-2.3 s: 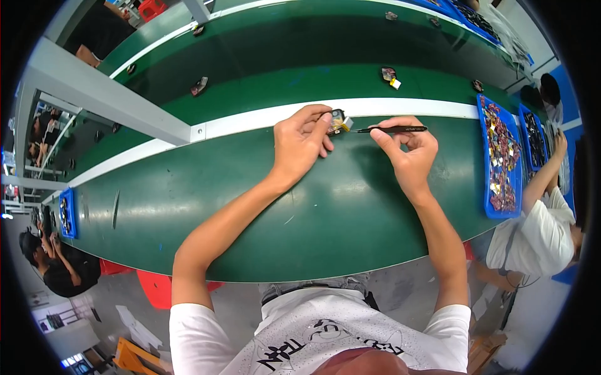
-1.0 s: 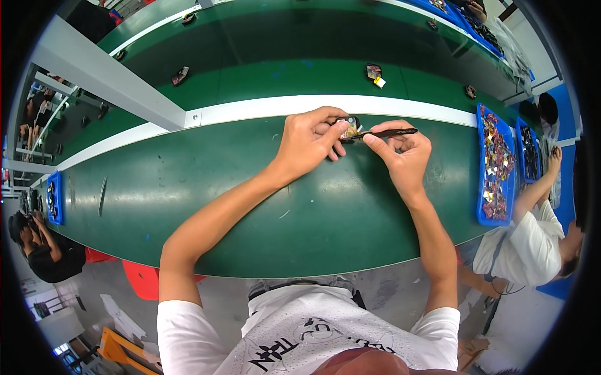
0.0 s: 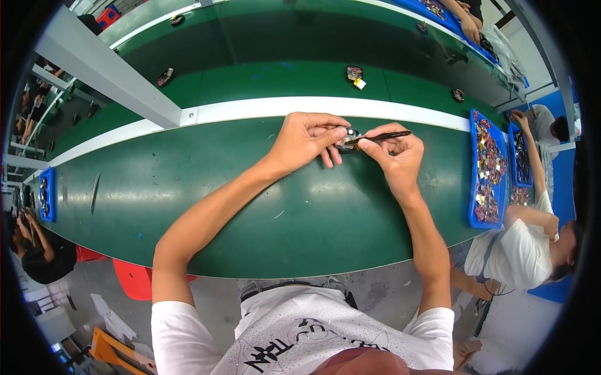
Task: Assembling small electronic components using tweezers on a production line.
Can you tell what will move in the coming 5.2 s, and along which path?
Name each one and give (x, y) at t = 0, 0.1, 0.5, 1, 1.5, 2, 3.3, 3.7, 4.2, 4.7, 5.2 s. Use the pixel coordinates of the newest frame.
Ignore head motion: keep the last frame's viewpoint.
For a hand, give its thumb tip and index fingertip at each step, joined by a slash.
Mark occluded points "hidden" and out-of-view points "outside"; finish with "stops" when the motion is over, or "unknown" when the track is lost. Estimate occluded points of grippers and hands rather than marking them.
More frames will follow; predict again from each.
black tweezers: (383, 137) (384, 137) (394, 139) (400, 139) (402, 138) (401, 145) (407, 135) (396, 137) (398, 135) (401, 134) (395, 137)
small black electronic module with battery: (347, 139) (351, 139) (378, 141) (390, 138) (401, 131) (405, 131) (310, 50) (275, 56) stops
small black electronic module with battery: (355, 76) (355, 76) (355, 76) (355, 76) (355, 76) (355, 76) (355, 76) (326, 75) (341, 92) (383, 135) (382, 136)
left hand: (343, 132)/(348, 128) (344, 131)/(350, 128) (357, 129)/(362, 126) (364, 127)/(370, 126) (363, 120)/(369, 121) (369, 121)/(373, 121) (267, 51)/(262, 48) (312, 68)/(310, 60) (315, 76)/(310, 79) (352, 125)/(350, 121) (355, 129)/(354, 123)

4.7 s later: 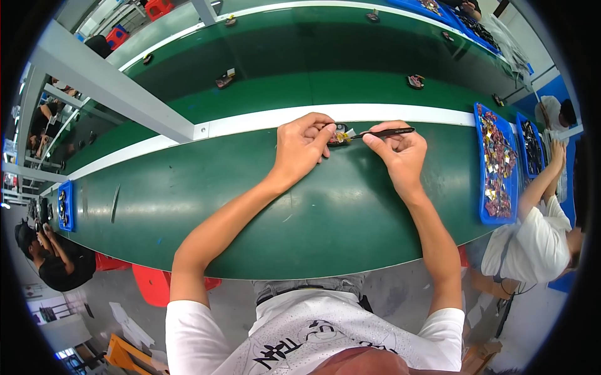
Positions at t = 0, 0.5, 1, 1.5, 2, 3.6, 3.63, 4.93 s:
black tweezers: (383, 132) (378, 136) (376, 135) (374, 136) (380, 137) (376, 140) (377, 140) (370, 158)
left hand: (333, 128)/(333, 124) (336, 132)/(336, 126) (334, 133)/(334, 126) (336, 134)/(336, 126) (337, 130)/(342, 126) (333, 130)/(335, 126) (333, 130)/(335, 126) (339, 139)/(340, 129)
right hand: (368, 137)/(373, 132) (361, 141)/(367, 136) (359, 141)/(367, 136) (359, 141)/(365, 136) (363, 143)/(369, 137) (358, 145)/(365, 138) (358, 146)/(364, 139) (357, 153)/(358, 154)

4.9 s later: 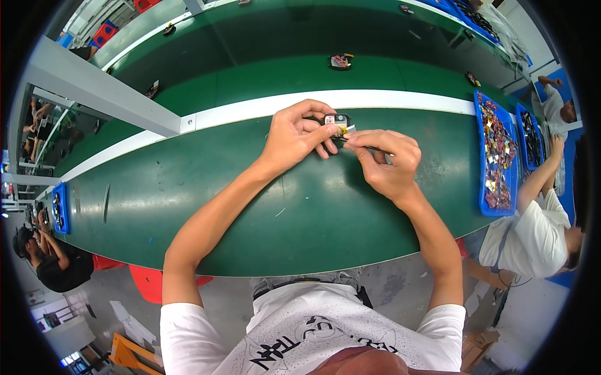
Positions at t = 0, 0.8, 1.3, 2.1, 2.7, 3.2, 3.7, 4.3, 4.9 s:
black tweezers: (368, 146) (374, 128) (368, 133) (384, 116) (385, 116) (385, 116) (383, 125) (380, 125) (376, 129)
small black electronic module with battery: (338, 126) (315, 84) (218, 72) stops
small black electronic module with battery: (340, 62) (340, 62) (340, 62) (347, 111) (346, 117) stops
left hand: (335, 126)/(335, 115) (294, 85)/(291, 81) (299, 51)/(291, 52) (336, 104)/(333, 99) (342, 110)/(341, 106) (343, 108)/(344, 105) (340, 104)/(346, 106) stops
right hand: (354, 141)/(355, 142) (360, 128)/(366, 125) (355, 130)/(360, 127) (368, 118)/(375, 114) unknown

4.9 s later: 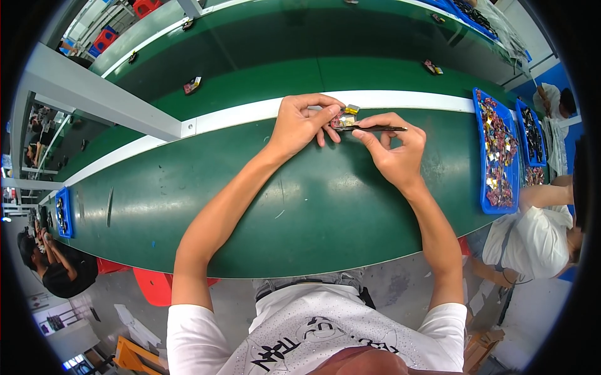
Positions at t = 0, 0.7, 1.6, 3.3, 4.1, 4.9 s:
black tweezers: (375, 128) (371, 135) (370, 125) (371, 129) (381, 127) (391, 74)
small black electronic module with battery: (344, 118) (345, 118) (284, 70) (236, 74) stops
small black electronic module with battery: (432, 67) (432, 67) (432, 67) (339, 63) (299, 85) outside
left hand: (337, 107)/(342, 106) (343, 119)/(346, 109) (287, 69)/(284, 65) (314, 83)/(318, 82) (321, 85)/(321, 86) (288, 49)/(293, 48)
right hand: (359, 130)/(364, 122) (358, 132)/(361, 130) (360, 124)/(365, 121) (359, 127)/(363, 122) (369, 127)/(373, 119) (369, 78)/(378, 72)

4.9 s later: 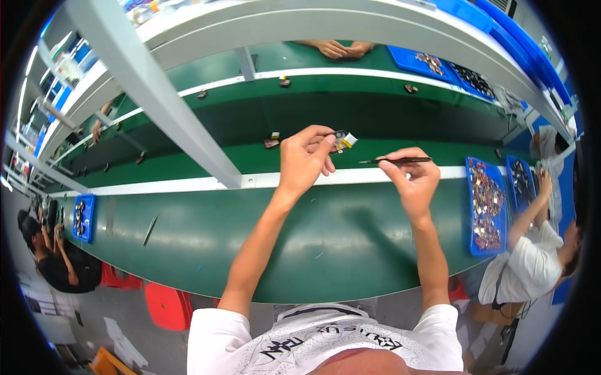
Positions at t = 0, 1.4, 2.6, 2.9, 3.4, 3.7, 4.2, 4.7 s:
black tweezers: (396, 160) (390, 163) (389, 161) (390, 162) (388, 163) (388, 165) (391, 175) (387, 179)
small black electronic module with battery: (342, 142) (364, 154) (364, 157) (365, 158) (361, 163) stops
left hand: (332, 138)/(334, 135) (351, 155)/(351, 149) (351, 157)/(351, 149) (354, 158)/(354, 150) (351, 158)/(353, 155) (352, 160)/(353, 160) (353, 158)/(357, 158) (352, 157)/(357, 156)
right hand: (382, 163)/(388, 159) (375, 167)/(380, 162) (376, 166)/(380, 160) (376, 167)/(380, 160) (374, 168)/(379, 162) (376, 172)/(379, 165) (372, 175)/(380, 170) (369, 179)/(376, 175)

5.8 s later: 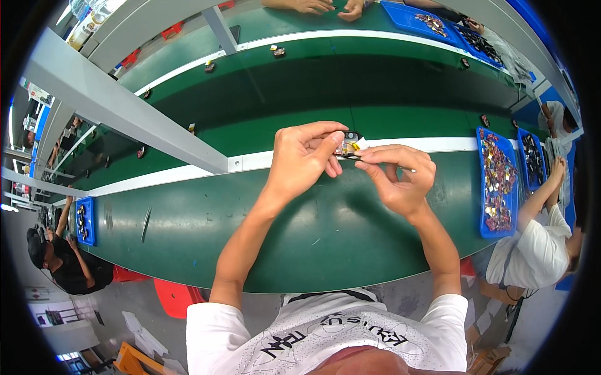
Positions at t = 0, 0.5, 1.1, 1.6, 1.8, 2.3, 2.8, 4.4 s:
black tweezers: (383, 163) (376, 173) (384, 142) (397, 148) (392, 152) (408, 168) (417, 189) (341, 166)
small black electronic module with battery: (348, 145) (351, 141) (347, 113) (304, 114) (282, 120) stops
left hand: (341, 134)/(345, 130) (344, 140)/(343, 129) (329, 120)/(331, 119) (301, 120)/(286, 104) (290, 131)/(284, 118) (384, 151)/(390, 151) (392, 183)/(400, 158) (329, 163)/(320, 149)
right hand: (363, 161)/(369, 159) (363, 159)/(360, 162) (377, 140)/(380, 137) (389, 151)/(394, 145) (381, 154)/(387, 149) (396, 164)/(407, 159) (404, 193)/(418, 189) unknown

